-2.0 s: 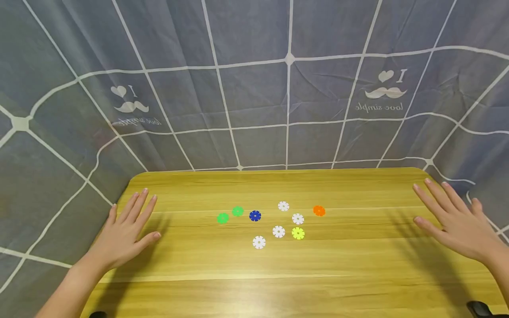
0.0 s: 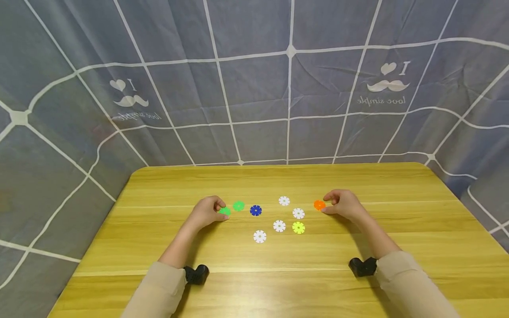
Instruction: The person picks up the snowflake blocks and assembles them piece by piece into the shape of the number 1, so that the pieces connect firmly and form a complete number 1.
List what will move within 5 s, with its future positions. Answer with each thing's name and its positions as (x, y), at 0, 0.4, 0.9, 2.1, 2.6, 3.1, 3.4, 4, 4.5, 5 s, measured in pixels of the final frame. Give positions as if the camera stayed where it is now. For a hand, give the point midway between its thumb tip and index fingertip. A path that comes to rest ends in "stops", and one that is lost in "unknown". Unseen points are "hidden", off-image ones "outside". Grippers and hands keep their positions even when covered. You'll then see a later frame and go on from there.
green snowflake block: (224, 212) (225, 211) (225, 212) (259, 218) (266, 224) (268, 228) (270, 232) (269, 234) (268, 234) (274, 236)
orange snowflake block: (320, 205) (317, 206) (317, 206) (282, 210) (278, 218) (278, 221) (279, 225) (278, 226) (275, 225) (280, 225)
left hand: (223, 213) (223, 213) (223, 211) (257, 217) (264, 222) (266, 225) (266, 229) (266, 231) (266, 232) (272, 232)
right hand: (321, 206) (317, 207) (314, 207) (280, 212) (275, 218) (274, 223) (276, 226) (274, 227) (272, 229) (277, 225)

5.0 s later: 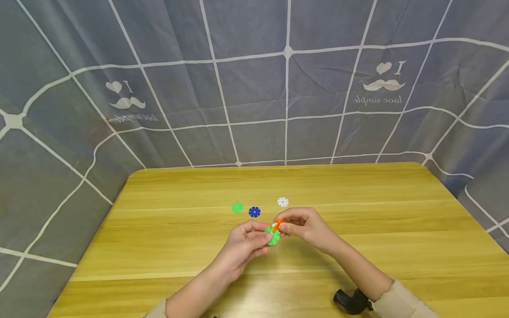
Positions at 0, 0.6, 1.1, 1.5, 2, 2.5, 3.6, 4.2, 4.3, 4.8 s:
green snowflake block: (272, 237) (275, 244) (275, 250) (271, 246) (268, 245) (266, 246) (265, 248) stops
orange snowflake block: (278, 226) (278, 232) (277, 236) (272, 232) (268, 232) (267, 232) (266, 235) stops
white snowflake block: hidden hidden hidden hidden (297, 214) (297, 214) (288, 212) (271, 220) (271, 220) (269, 225)
right hand: (274, 226) (278, 228) (275, 232) (287, 216) (296, 211) (295, 215) (286, 212) (269, 218) (268, 218) (268, 222)

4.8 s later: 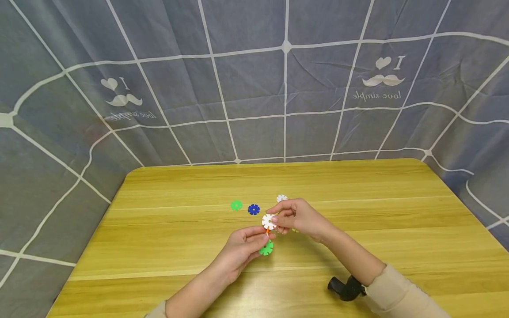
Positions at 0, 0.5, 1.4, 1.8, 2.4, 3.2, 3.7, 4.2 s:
right hand: (268, 219) (270, 222) (273, 221) (272, 223) (272, 225) (280, 221) (293, 217) (295, 223)

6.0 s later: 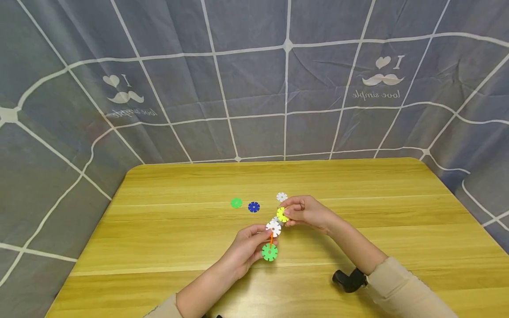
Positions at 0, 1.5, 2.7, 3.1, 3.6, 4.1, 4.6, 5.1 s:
yellow snowflake block: (282, 215) (277, 215) (274, 214) (273, 214) (277, 214) (276, 214) (276, 218) (269, 218)
left hand: (271, 231) (273, 229) (270, 229) (271, 228) (274, 225) (274, 221) (278, 221) (271, 221)
right hand: (280, 212) (271, 210) (269, 211) (269, 211) (273, 211) (275, 212) (274, 217) (282, 212)

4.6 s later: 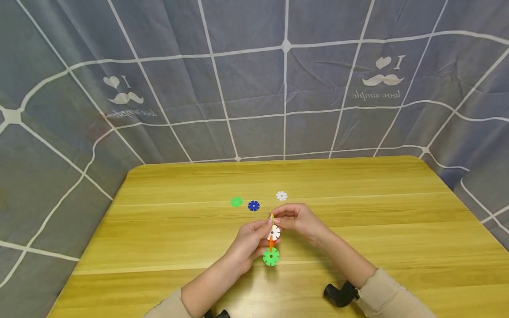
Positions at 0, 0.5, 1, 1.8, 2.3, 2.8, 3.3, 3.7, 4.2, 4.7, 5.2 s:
green snowflake block: (271, 257) (264, 255) (263, 256) (262, 256) (259, 257) (258, 259) stops
orange snowflake block: (271, 244) (265, 243) (263, 243) (262, 244) (261, 245) (260, 246) stops
white snowflake block: (273, 233) (266, 233) (264, 233) (262, 233) (262, 234) (264, 235) (264, 239) stops
yellow snowflake block: (272, 220) (266, 220) (264, 221) (262, 221) (263, 222) (265, 223) (265, 227) stops
white snowflake block: hidden (277, 221) (276, 221) (278, 220) (275, 214) (270, 212) (270, 216) stops
left hand: (274, 223) (267, 223) (265, 222) (262, 223) (263, 224) (263, 226) (264, 229) (265, 232) (265, 231) (265, 229) (263, 225)

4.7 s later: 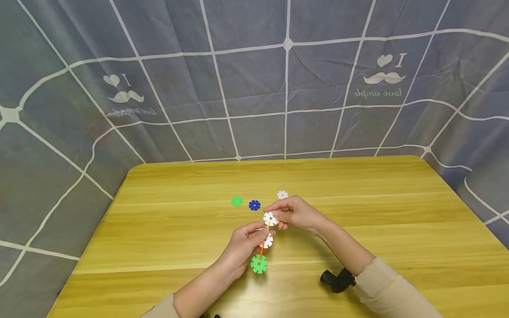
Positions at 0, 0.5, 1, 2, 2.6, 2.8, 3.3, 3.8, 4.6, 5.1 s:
green snowflake block: (258, 263) (259, 262) (257, 263) (245, 256) (244, 255) (244, 255) (245, 259) (248, 263) (251, 264) (254, 266)
orange snowflake block: (262, 251) (262, 249) (260, 251) (247, 244) (246, 242) (245, 243) (248, 247) (251, 250) (254, 252) (256, 253)
white snowflake block: (266, 240) (265, 239) (262, 239) (249, 232) (248, 231) (248, 232) (251, 236) (254, 239) (257, 241) (259, 241)
yellow snowflake block: (268, 229) (267, 227) (264, 229) (251, 221) (250, 220) (249, 220) (253, 223) (256, 227) (260, 229) (261, 229)
white snowflake block: (270, 218) (269, 217) (266, 219) (253, 211) (252, 210) (252, 210) (256, 215) (260, 218) (263, 219) (264, 219)
white snowflake block: hidden hidden hidden (260, 231) (261, 229) (261, 229) (267, 222) (268, 208) stops
left hand: (266, 228) (265, 224) (263, 221) (251, 214) (250, 212) (250, 213) (254, 217) (257, 220) stops
right hand: (267, 215) (269, 214) (267, 215) (260, 222) (256, 233) (257, 234) (262, 224) (266, 207) stops

